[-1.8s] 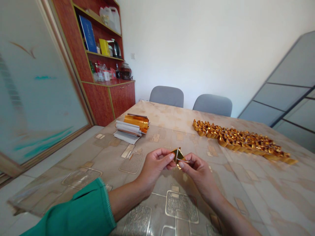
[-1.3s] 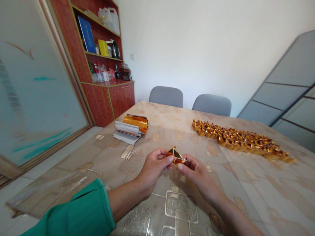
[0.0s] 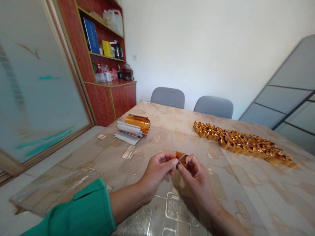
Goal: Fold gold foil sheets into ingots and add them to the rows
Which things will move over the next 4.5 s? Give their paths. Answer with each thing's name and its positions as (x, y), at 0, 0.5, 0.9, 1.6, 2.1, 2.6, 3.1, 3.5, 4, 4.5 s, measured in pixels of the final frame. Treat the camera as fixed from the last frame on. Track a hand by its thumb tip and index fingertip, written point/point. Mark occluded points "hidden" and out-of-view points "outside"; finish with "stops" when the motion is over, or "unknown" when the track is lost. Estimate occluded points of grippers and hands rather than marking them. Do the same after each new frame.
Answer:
folded gold foil ingot: (181, 159) (183, 171) (181, 170) (185, 175) (182, 173) (183, 173) (180, 170) (181, 169) (178, 170) (185, 163)
right hand: (179, 164)/(183, 169) (188, 164)/(182, 172) (191, 168)/(180, 172) (190, 168)/(184, 172) (188, 169)/(186, 171) (188, 169)/(182, 167) (186, 168)/(178, 167) (185, 167)/(178, 165) (184, 169)/(179, 166) (183, 172)/(180, 164)

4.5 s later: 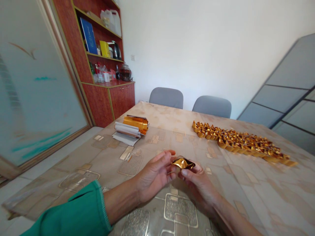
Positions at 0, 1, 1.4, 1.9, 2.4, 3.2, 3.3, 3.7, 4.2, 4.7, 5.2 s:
folded gold foil ingot: (183, 164) (182, 166) (178, 173) (177, 174) (176, 172) (178, 166) (178, 166) (175, 170) (181, 166) (179, 162) (209, 149)
left hand: (174, 158)/(174, 155) (179, 167)/(179, 154) (180, 177)/(181, 160) (180, 179)/(182, 161) (179, 169)/(178, 159) (176, 167)/(178, 157) (177, 167)/(178, 157) (178, 169)/(177, 163) (182, 176)/(180, 158) (180, 162)/(174, 159) (174, 166)/(173, 157)
right hand: (181, 173)/(179, 165) (186, 167)/(182, 168) (184, 173)/(180, 175) (184, 176)/(176, 177) (181, 170)/(177, 176) (183, 166)/(179, 168) (183, 166)/(178, 167) (179, 168)/(174, 170) (186, 164)/(181, 165) (179, 169)/(178, 160) (210, 152)/(207, 152)

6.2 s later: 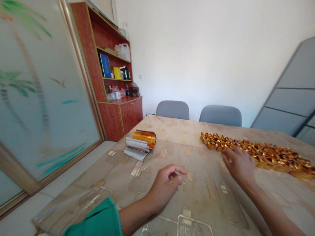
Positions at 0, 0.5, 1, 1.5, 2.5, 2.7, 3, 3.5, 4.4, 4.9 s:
gold foil sheet with white back: hidden hidden (139, 143) (138, 138) (194, 180) (192, 170) (197, 178) (196, 177) (192, 184) (193, 186)
left hand: (179, 176)/(184, 174) (136, 141)/(138, 139) (133, 142)/(134, 144) (130, 136)/(133, 136) (183, 196)/(190, 210) (181, 182)/(185, 163) (190, 203)/(188, 162) (178, 175)/(187, 171) (175, 188)/(188, 173) (174, 188)/(186, 174)
right hand: (225, 154)/(223, 154) (203, 169)/(201, 172) (203, 171)/(200, 175) (202, 170)/(200, 174) (201, 171)/(200, 167) (205, 172)/(208, 173) (204, 179)/(208, 184) (205, 185)/(210, 192) (202, 183)/(206, 194) (204, 183)/(211, 192)

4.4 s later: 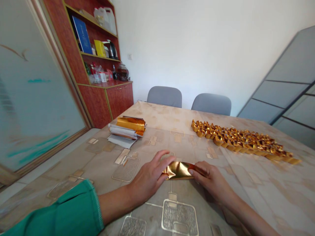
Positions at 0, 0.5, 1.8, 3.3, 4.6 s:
gold foil sheet with white back: (179, 170) (180, 172) (183, 170) (183, 170) (173, 168)
left hand: (163, 174)/(176, 160) (162, 174)/(175, 161) (172, 176)/(180, 171) (175, 185)/(184, 181) (167, 173)/(166, 177)
right hand: (190, 169)/(192, 178) (191, 168)/(197, 176) (190, 164)/(194, 171) (197, 188)/(192, 183) (178, 174)/(179, 178)

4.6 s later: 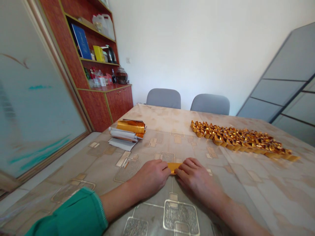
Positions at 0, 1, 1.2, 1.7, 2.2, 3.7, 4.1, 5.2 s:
gold foil sheet with white back: (173, 168) (175, 175) (175, 176) (181, 175) (178, 172) (183, 170) (180, 172) (180, 175)
left hand: (168, 174)/(166, 178) (170, 183)/(166, 185) (167, 181)/(163, 185) (167, 177)/(165, 181) (164, 172)/(166, 171) (174, 180)/(172, 180) (167, 188)/(175, 180) (171, 189)/(180, 184)
right hand: (178, 175)/(179, 178) (180, 183)/(177, 185) (181, 183)/(181, 188) (197, 183)/(194, 184) (178, 177)/(181, 185) (178, 176)/(177, 177) (179, 179)/(179, 178) (182, 180)/(178, 176)

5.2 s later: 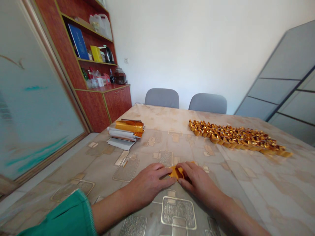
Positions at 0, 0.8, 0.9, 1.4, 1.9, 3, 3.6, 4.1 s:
gold foil sheet with white back: (178, 172) (172, 169) (172, 169) (176, 172) (173, 181) (170, 173) (166, 173) (166, 171)
left hand: (169, 186)/(178, 181) (162, 187)/(173, 177) (162, 188)/(172, 177) (160, 185)/(169, 169) (170, 185)/(172, 179) (167, 179)/(166, 182) (158, 180)/(167, 172) (156, 179)/(155, 180)
right hand: (180, 177)/(176, 173) (175, 177)/(169, 175) (175, 177)/(169, 175) (179, 199)/(170, 183) (174, 185)/(167, 185) (170, 187)/(169, 179) (173, 174)/(172, 180) (169, 175)/(172, 184)

